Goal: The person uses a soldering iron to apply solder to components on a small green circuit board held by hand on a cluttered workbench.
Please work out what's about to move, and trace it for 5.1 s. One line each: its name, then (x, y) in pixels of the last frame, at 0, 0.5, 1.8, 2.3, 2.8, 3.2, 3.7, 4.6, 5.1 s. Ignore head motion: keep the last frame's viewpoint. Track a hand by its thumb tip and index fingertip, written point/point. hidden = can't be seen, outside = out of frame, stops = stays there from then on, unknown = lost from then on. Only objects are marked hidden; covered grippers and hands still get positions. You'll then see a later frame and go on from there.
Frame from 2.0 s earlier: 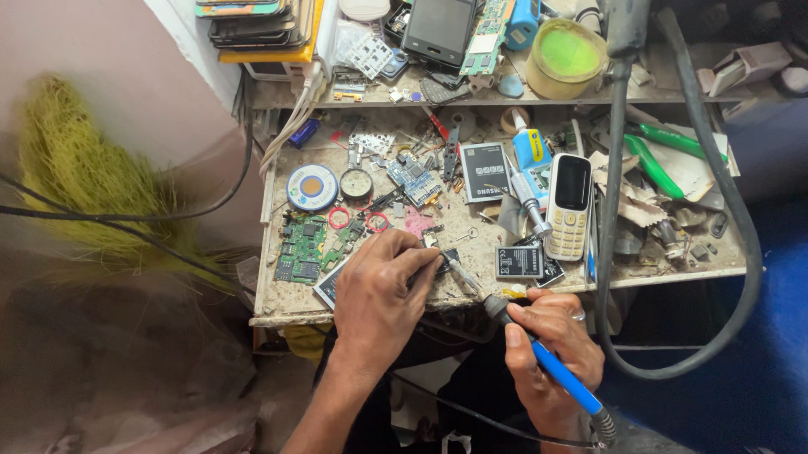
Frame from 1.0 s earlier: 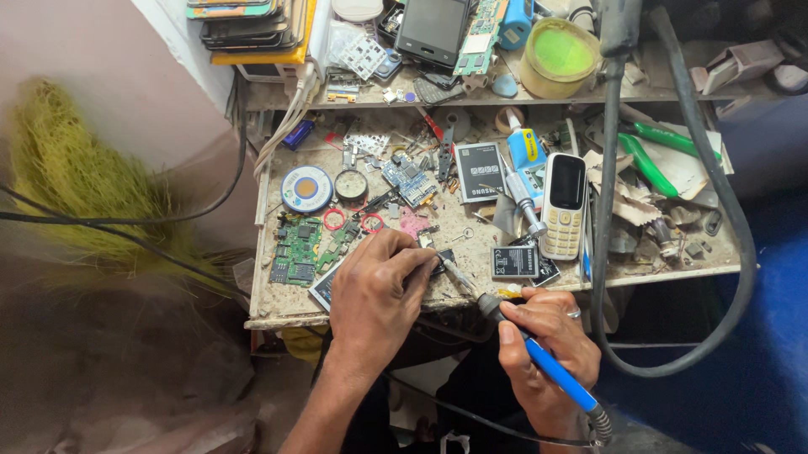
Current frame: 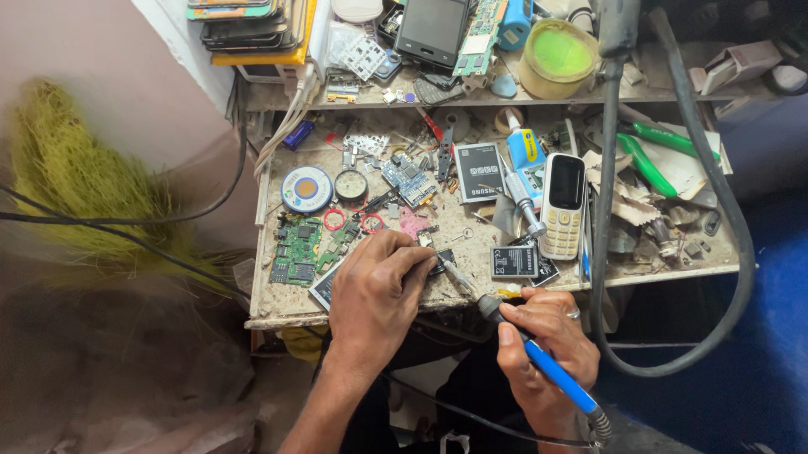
blue-handled soldering iron: (529, 346) (528, 345) (530, 343) (542, 322) (543, 323) (540, 325) (539, 330) (534, 330) (533, 336)
small dark circuit board: (438, 264) (437, 264) (432, 264) (426, 274) stops
left hand: (432, 261)/(427, 253) (432, 264)/(429, 251) (427, 257)/(420, 250) (416, 258)/(406, 251) stops
right hand: (502, 324)/(506, 307) (502, 323)/(506, 307) (505, 323)/(509, 305) (512, 303)/(517, 289) (512, 306)/(514, 291) (511, 309)/(512, 294) (511, 314)/(512, 299) stops

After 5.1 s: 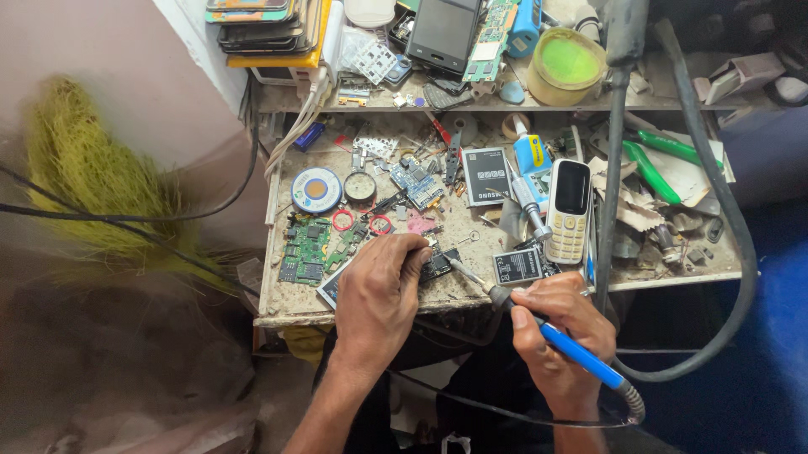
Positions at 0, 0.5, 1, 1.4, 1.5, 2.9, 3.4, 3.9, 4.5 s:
blue-handled soldering iron: (544, 328) (549, 336) (548, 337) (546, 336) (546, 336) (549, 338) (548, 338) (556, 337) (579, 340)
right hand: (517, 310)/(521, 296) (520, 318)/(526, 303) (517, 321)/(524, 306) (515, 318)/(523, 304) (514, 319)/(522, 304) (519, 320)/(524, 306) (518, 320)/(525, 305) (526, 319)/(531, 306) (549, 318)/(554, 304)

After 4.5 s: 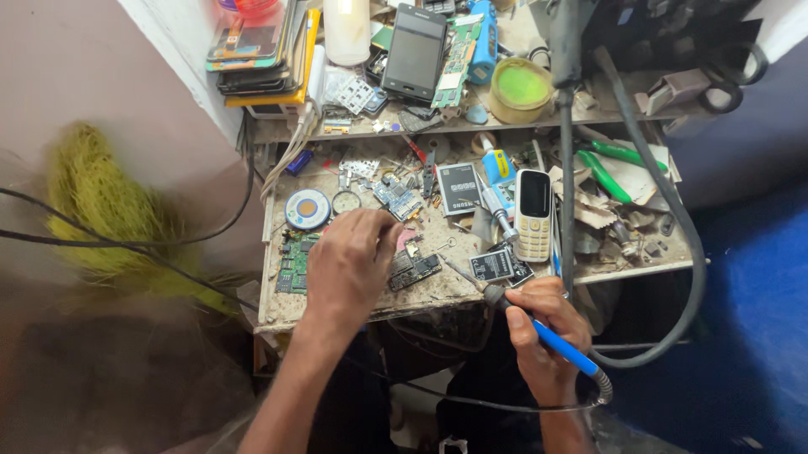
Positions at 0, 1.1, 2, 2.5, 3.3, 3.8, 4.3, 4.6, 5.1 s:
blue-handled soldering iron: (535, 325) (538, 314) (488, 320) (485, 324) (485, 322) (485, 321) (482, 324) stops
small dark circuit board: (414, 271) (421, 259) (415, 249) stops
left hand: (401, 230)/(391, 227) (424, 274)/(392, 251) (424, 269)/(408, 261) (422, 267)/(408, 260) (420, 266)/(408, 263) stops
right hand: (509, 308)/(512, 296) (510, 305)/(515, 282) (466, 296)/(474, 285) (461, 300)/(470, 288) (459, 299)/(469, 287) (460, 297)/(467, 286) (457, 303)/(466, 287) stops

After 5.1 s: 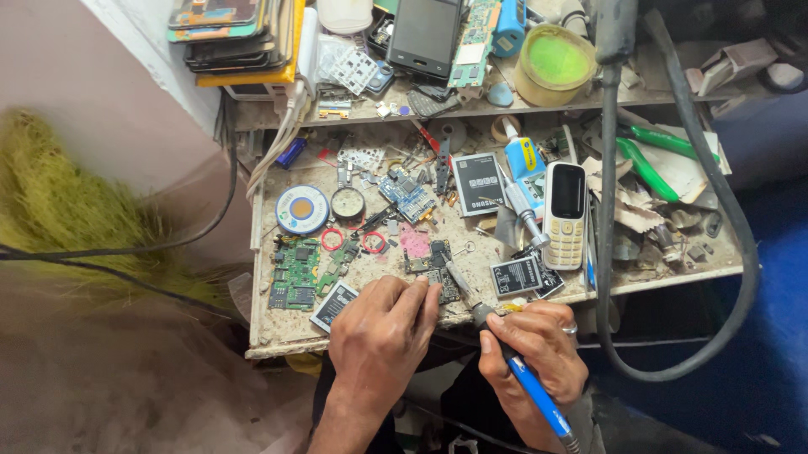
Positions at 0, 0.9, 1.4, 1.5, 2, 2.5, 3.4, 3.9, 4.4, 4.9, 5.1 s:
right hand: (481, 334)/(492, 318) (497, 323)/(506, 312) (498, 321)/(506, 311) (496, 320)/(506, 312) (498, 322)/(506, 312) (488, 324)/(498, 313) stops

